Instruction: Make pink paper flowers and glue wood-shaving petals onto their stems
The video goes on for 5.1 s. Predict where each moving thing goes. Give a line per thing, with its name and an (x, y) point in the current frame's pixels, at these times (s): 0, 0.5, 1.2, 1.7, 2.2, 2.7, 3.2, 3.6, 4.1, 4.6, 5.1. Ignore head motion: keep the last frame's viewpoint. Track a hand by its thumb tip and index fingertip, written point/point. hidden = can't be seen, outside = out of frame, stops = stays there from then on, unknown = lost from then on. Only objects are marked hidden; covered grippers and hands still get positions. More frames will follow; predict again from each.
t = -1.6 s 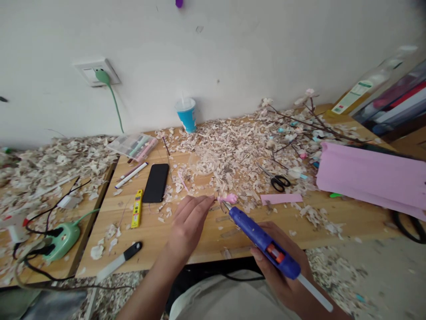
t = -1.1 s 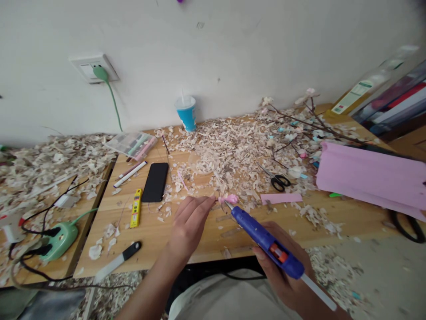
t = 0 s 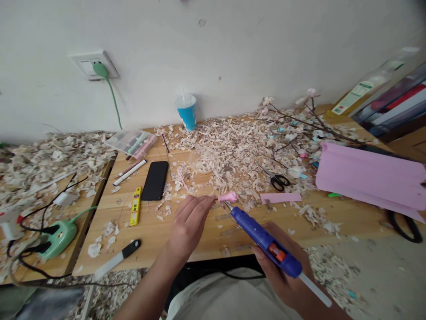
blue hot glue gun: (265, 242) (245, 228) (229, 226) stops
pink paper flower on a stem: (229, 196) (192, 178) (186, 177) (187, 178) (189, 178) (188, 178) (189, 178) (189, 178) (187, 178) (185, 178) (204, 182)
pale wood-shaving petal: hidden hidden hidden hidden hidden hidden hidden hidden hidden (201, 160) (228, 179)
left hand: (209, 207)/(217, 198) (184, 189)/(187, 184) (179, 185)/(181, 182) (179, 188)/(180, 182) (181, 188)/(182, 182) (181, 187)/(182, 183) (181, 188)/(183, 182) (181, 188)/(183, 183) (180, 187)/(182, 182) (177, 186)/(180, 183) (200, 195)/(200, 193)
right hand: (256, 249)/(254, 238) (243, 239)/(240, 226) (227, 169)/(222, 169) (200, 172)/(201, 167) (207, 174)/(207, 169) (204, 166)/(203, 162) (209, 173)/(208, 168) (208, 168)/(209, 164) (203, 166)/(206, 163) (204, 158)/(202, 161) (230, 179)/(234, 178)

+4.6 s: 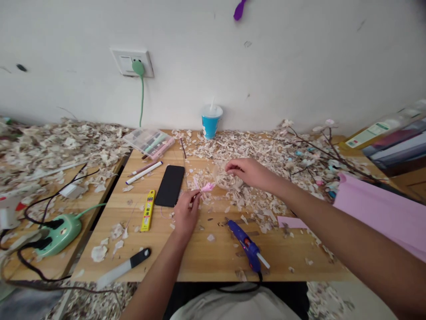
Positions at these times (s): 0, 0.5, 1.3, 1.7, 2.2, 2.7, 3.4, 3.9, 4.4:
pink paper flower on a stem: (207, 188) (238, 198) (263, 208) (291, 221) (295, 225) (296, 226) (294, 225) (282, 217) (230, 198)
pale wood-shaving petal: (226, 172) (274, 201) (318, 235) (331, 249) (313, 248) (314, 244) (306, 243) hidden hidden
left hand: (199, 196)/(201, 192) (235, 212)/(231, 208) (255, 221)/(254, 217) (271, 233)/(279, 231) (275, 237)/(282, 235) (276, 237)/(281, 233) (276, 235)/(279, 233) (263, 227)/(268, 224) (220, 206)/(220, 201)
right hand: (230, 170)/(226, 173) (279, 202)/(281, 201) (323, 239)/(314, 234) (341, 256)/(341, 254) (328, 255)/(323, 259) (325, 249)/(322, 248) (318, 257)/(317, 248) (338, 262)/(341, 249) (334, 271)/(326, 256)

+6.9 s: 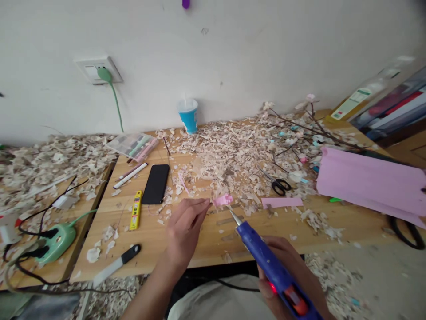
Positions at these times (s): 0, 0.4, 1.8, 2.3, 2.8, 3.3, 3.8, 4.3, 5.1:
blue hot glue gun: (276, 271) (261, 262) (255, 253) (243, 246) (221, 228) stops
pink paper flower on a stem: (224, 201) (225, 203) (224, 202) (192, 183) (189, 180) stops
left hand: (207, 207)/(211, 207) (207, 212)/(214, 208) (206, 211)/(214, 205) (185, 191)/(187, 189) (182, 189)/(183, 185) stops
right hand: (259, 273)/(256, 252) (248, 260)/(245, 242) (245, 251)/(244, 248) (237, 252)/(234, 237) (231, 247)/(226, 222) (205, 171)/(207, 171) (204, 174)/(205, 168) (206, 172)/(209, 168) (206, 173)/(206, 168)

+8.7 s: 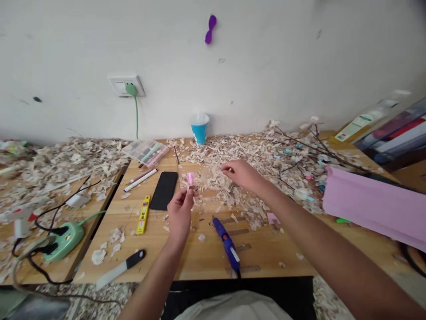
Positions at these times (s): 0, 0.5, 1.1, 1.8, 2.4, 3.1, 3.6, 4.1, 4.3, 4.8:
pink paper flower on a stem: (190, 180) (188, 186) (189, 186) (189, 185) (192, 182) (186, 180) (189, 183) (191, 184) (188, 183) (211, 175)
pale wood-shaving petal: hidden hidden hidden hidden hidden hidden hidden hidden (210, 170) (234, 184)
left hand: (192, 190)/(194, 191) (187, 194)/(190, 194) (189, 194)/(191, 194) (188, 195)/(191, 194) (193, 193)/(196, 192) (188, 191)/(189, 189) (190, 193)/(192, 193) (191, 193)/(194, 194) (187, 193)/(189, 192) (213, 189)/(217, 189)
right hand: (220, 172)/(220, 171) (212, 182)/(212, 177) (213, 185)/(211, 179) unknown

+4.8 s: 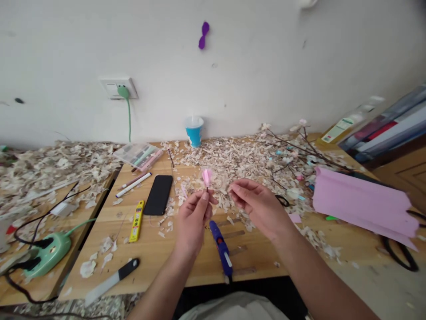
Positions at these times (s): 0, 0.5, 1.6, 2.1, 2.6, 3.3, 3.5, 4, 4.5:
pink paper flower on a stem: (207, 179) (235, 198) (254, 212) (249, 212) (244, 204) (238, 197) (237, 198) (236, 196) (240, 202)
pale wood-shaving petal: (230, 187) (264, 223) (283, 244) (280, 248) (270, 234) (244, 223) (254, 221) (244, 218) hidden
left hand: (210, 193)/(213, 193) (238, 220)/(236, 222) (240, 231)/(241, 231) (229, 230)/(238, 229) (234, 225)/(236, 225) (233, 218)/(231, 216) (234, 217)/(231, 214) (239, 217)/(235, 221) (236, 219)/(233, 223)
right hand: (234, 186)/(233, 187) (272, 232)/(274, 225) (302, 265)/(291, 261) (294, 263)/(291, 255) (280, 245)/(279, 236) (258, 230)/(251, 230) (260, 227)/(262, 220) (254, 220)/(248, 218) (271, 228)/(271, 218)

